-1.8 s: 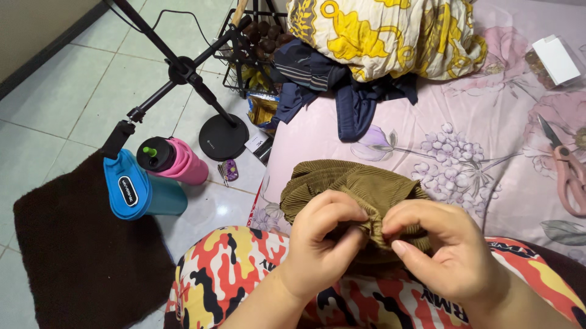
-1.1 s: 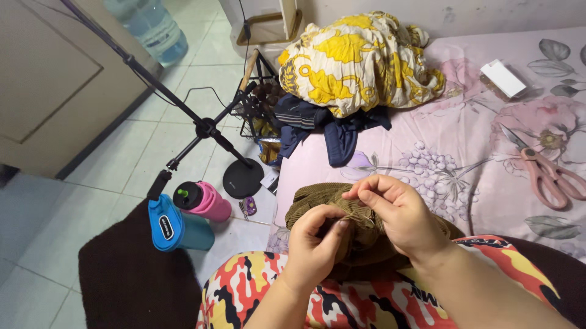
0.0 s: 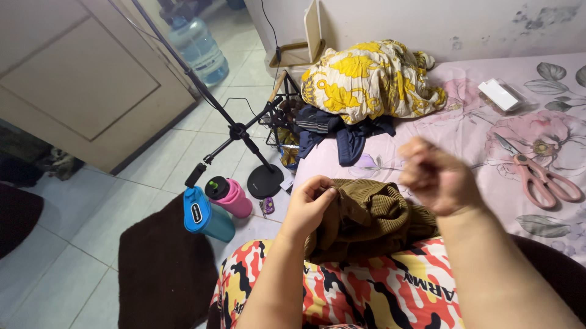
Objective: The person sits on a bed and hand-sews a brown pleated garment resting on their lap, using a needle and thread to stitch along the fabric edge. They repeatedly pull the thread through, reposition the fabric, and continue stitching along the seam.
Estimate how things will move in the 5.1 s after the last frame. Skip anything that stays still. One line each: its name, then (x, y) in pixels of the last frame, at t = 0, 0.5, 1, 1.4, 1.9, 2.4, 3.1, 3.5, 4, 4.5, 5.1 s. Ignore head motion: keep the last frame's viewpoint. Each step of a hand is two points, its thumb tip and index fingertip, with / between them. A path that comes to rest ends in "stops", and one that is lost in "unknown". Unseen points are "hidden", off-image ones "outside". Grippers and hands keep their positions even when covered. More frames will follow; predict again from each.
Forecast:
brown pleated garment: (366, 219) (357, 214) (336, 207) (344, 208) (345, 209) (344, 209) (336, 206) (339, 206) (329, 201) (328, 196) (328, 195)
sewing needle with thread: (405, 160) (402, 155) (344, 188) (411, 155) (441, 148) (364, 180) (367, 204) (370, 179) (344, 197) (339, 200) (345, 205)
left hand: (335, 191)/(334, 189) (327, 189)/(328, 188) (329, 194)/(328, 195) (333, 198)/(333, 199) (329, 197)/(329, 198) (323, 191)/(322, 192) (327, 199)/(328, 199) (327, 201)/(329, 200) (329, 197)/(331, 197) (335, 202)/(337, 203) (335, 202)/(338, 205)
right hand: (421, 152)/(426, 157) (406, 154)/(408, 150) (357, 183)/(361, 189) (417, 140)/(417, 147) (449, 134)/(451, 146) (371, 181)/(369, 185) (366, 196)/(371, 201) (383, 168)/(378, 170) (352, 199)/(350, 198) (346, 203)/(344, 197) (352, 208)/(350, 206)

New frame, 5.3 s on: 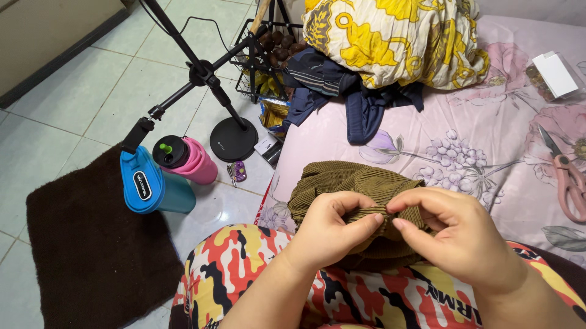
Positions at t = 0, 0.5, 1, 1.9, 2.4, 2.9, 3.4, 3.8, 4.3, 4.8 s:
brown pleated garment: (368, 206) (369, 206) (371, 208) (370, 206) (370, 207) (372, 213) (374, 216) (377, 219) (378, 216) (379, 213)
sewing needle with thread: (388, 216) (386, 216) (388, 211) (388, 209) (387, 214) (386, 230) (379, 226) (373, 223) (383, 227) (392, 217)
left hand: (380, 218)/(380, 218) (383, 220)/(381, 220) (376, 214)/(379, 217) (376, 213)/(379, 214) (379, 215)/(379, 217) (376, 231)/(371, 224) (365, 223)/(356, 216) (368, 227)/(363, 216) (362, 223)/(366, 216) (367, 227)/(373, 217)
right hand: (398, 225)/(393, 209) (394, 223)/(396, 215) (402, 220)/(402, 207) (400, 215)/(395, 199) (393, 218)/(393, 210) (398, 224)/(399, 221) (399, 224)/(399, 221) (414, 217)/(415, 214) (404, 227)/(396, 210) (408, 215)/(404, 217)

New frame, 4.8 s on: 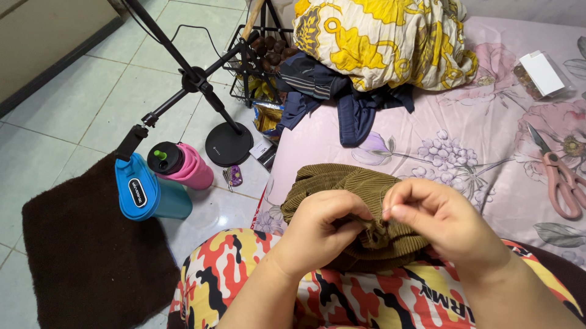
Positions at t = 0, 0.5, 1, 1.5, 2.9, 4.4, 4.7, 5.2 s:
brown pleated garment: (371, 212) (366, 214) (369, 217) (369, 217) (364, 224) (367, 221) (363, 220) (370, 217)
sewing needle with thread: (385, 216) (366, 218) (400, 193) hidden hidden hidden hidden hidden
left hand: (360, 226)/(365, 216) (355, 212)/(353, 205) (357, 215)/(355, 204) (361, 217)/(359, 214) (260, 192)/(270, 185) (358, 222)/(359, 211) (352, 216)/(356, 208) (356, 206)/(351, 201)
right hand: (399, 213)/(396, 215) (373, 243)/(376, 217) (405, 199)/(404, 203) (410, 202)/(413, 204) (491, 178)/(484, 183) (418, 253)/(410, 242) (405, 220)/(399, 199) (375, 212)/(378, 207)

